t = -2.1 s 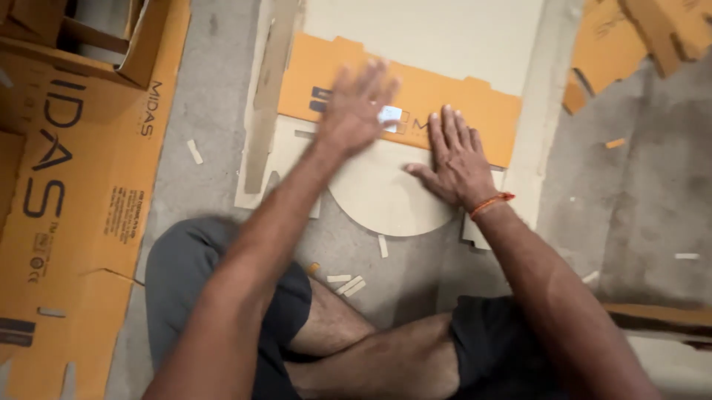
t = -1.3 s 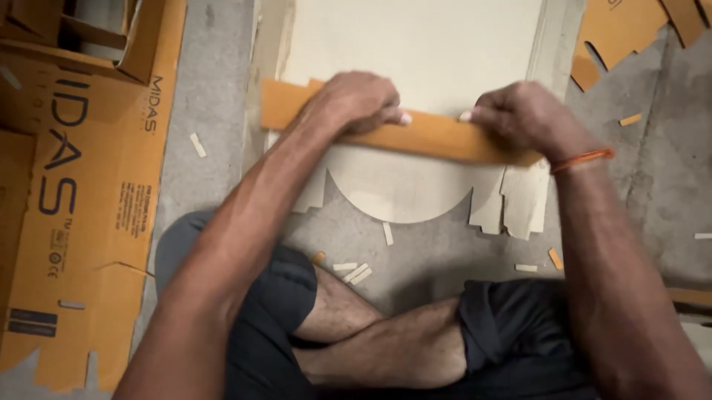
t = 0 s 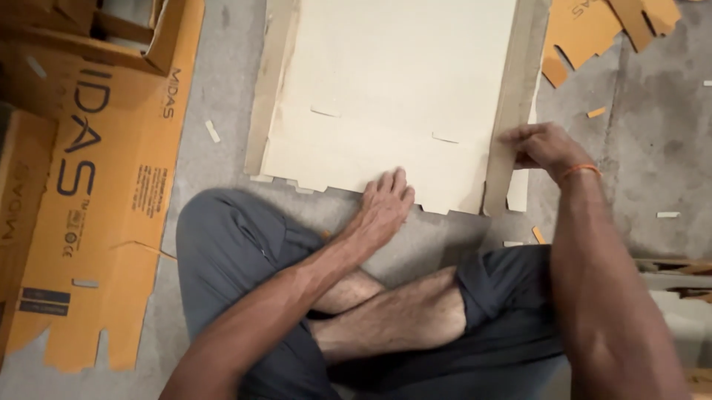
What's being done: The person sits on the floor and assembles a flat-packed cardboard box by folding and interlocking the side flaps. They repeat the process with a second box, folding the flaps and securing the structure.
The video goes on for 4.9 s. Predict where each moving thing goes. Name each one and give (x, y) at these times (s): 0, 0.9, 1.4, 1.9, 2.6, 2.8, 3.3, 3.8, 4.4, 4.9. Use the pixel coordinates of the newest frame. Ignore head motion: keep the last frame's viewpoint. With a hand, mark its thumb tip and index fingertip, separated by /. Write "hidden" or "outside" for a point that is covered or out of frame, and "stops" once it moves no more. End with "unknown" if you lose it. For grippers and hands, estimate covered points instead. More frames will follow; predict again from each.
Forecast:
orange and cream cardboard box: (395, 89) (397, 88) (399, 91) (420, 99) (419, 104) (412, 107) (417, 109) (411, 99) (408, 87) (413, 76)
left hand: (404, 216)/(410, 189) (397, 208)/(408, 183) (401, 221)/(400, 200) (257, 103)/(274, 91) (268, 116)/(276, 99) (271, 101)/(273, 105) (317, 119)/(321, 114) (322, 115)/(321, 116) (357, 178)/(315, 129) (354, 118)/(320, 106)
right hand: (519, 146)/(502, 140) (496, 161)/(491, 145) (492, 151)/(498, 146) (502, 155)/(512, 152) (504, 159)/(515, 156) (504, 160)/(512, 154) (509, 155)/(507, 154) (459, 227)/(485, 161) (487, 169)/(489, 165) (492, 132)/(512, 132)

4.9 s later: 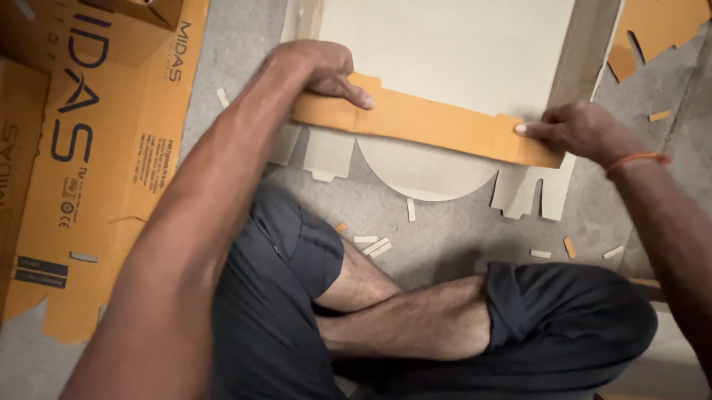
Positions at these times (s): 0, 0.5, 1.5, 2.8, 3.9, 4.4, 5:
orange and cream cardboard box: (439, 61) (432, 66) (423, 58) (449, 60) (443, 55) (447, 59) (442, 63)
left hand: (370, 110)/(330, 92) (362, 114)/(334, 92) (447, 136)/(451, 136) (425, 136)/(419, 122) (355, 138)/(361, 131) (372, 152)/(364, 144) (379, 176)/(359, 154)
right hand: (524, 131)/(544, 131) (472, 154)/(490, 129) (478, 153)/(488, 143) (461, 160)/(469, 148) (499, 156)/(490, 142) (499, 157)/(495, 142) (490, 171)/(489, 167)

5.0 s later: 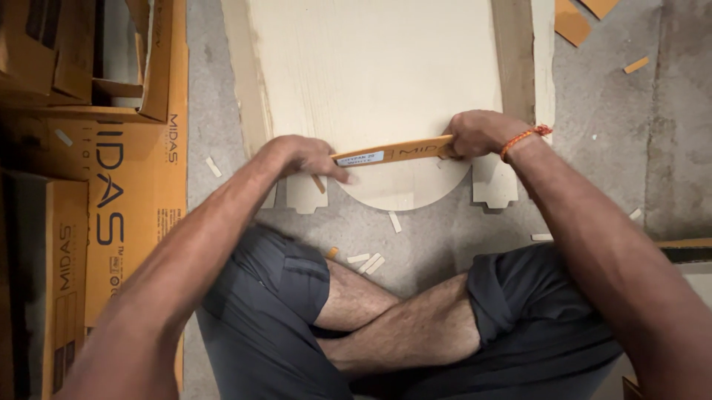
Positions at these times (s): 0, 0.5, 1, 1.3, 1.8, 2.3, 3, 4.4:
orange and cream cardboard box: (378, 72) (374, 70) (368, 55) (358, 41) (360, 32) (364, 47) (367, 55) (361, 36)
left hand: (349, 183)/(334, 169) (312, 176)/(304, 164) (309, 176)/(302, 160) (326, 169)/(331, 164) (335, 171)/(343, 163) (320, 166)/(324, 163) (319, 162)/(322, 159) (310, 176)/(313, 169)
right hand: (451, 155)/(451, 151) (454, 156)/(457, 146) (451, 156)/(463, 121) (399, 167)/(389, 153) (367, 170)/(363, 163) (390, 163)/(380, 155) (488, 144)/(486, 138) (460, 167)/(457, 163)

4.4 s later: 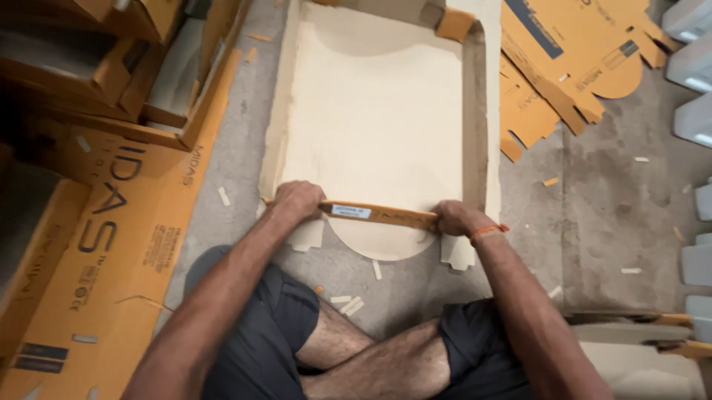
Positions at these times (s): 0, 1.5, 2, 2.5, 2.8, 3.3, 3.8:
orange and cream cardboard box: (376, 117) (375, 130) (377, 132) (379, 148) (379, 141) (376, 142) (372, 142)
left hand: (316, 210)/(319, 206) (320, 241)/(317, 242) (311, 249)/(317, 239) (312, 236)/(322, 228) (308, 239)/(319, 226) (311, 235)/(319, 223) (317, 241)/(325, 222)
right hand: (436, 227)/(433, 224) (478, 76)/(484, 61) unknown

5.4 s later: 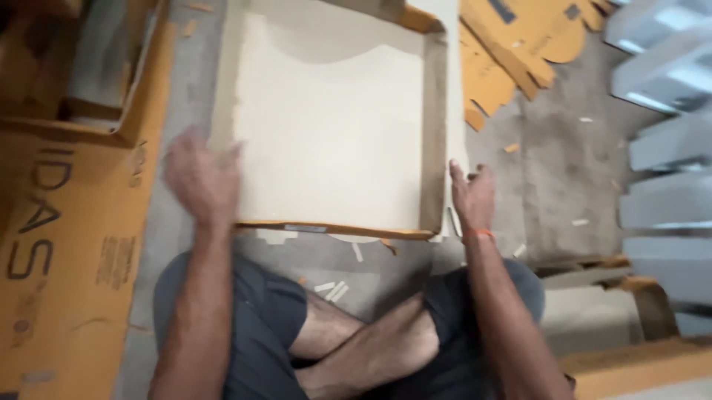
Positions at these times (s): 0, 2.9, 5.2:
flat cardboard box blank with rounded flap: hidden (406, 113) (369, 145)
left hand: (248, 155)/(204, 137) (350, 178)/(346, 176) unknown
right hand: (450, 164)/(466, 167) (608, 218)/(614, 203) (430, 109)/(451, 88)

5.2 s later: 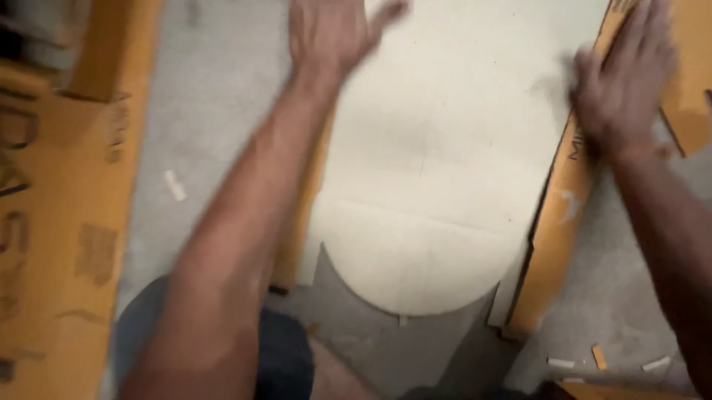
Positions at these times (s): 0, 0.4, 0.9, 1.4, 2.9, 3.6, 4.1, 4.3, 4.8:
flat cardboard box blank with rounded flap: (445, 100) (480, 79) (437, 131) (399, 114) (443, 42) (445, 25) (466, 132) (459, 106) (435, 84)
right hand: (581, 50)/(642, 4) (520, 175)/(604, 129) (438, 306)/(430, 213) (458, 282)/(449, 241) (392, 179)/(432, 130) (411, 155)/(455, 112) (680, 195)/(668, 196) (593, 203)/(599, 193) (619, 200)/(649, 180)

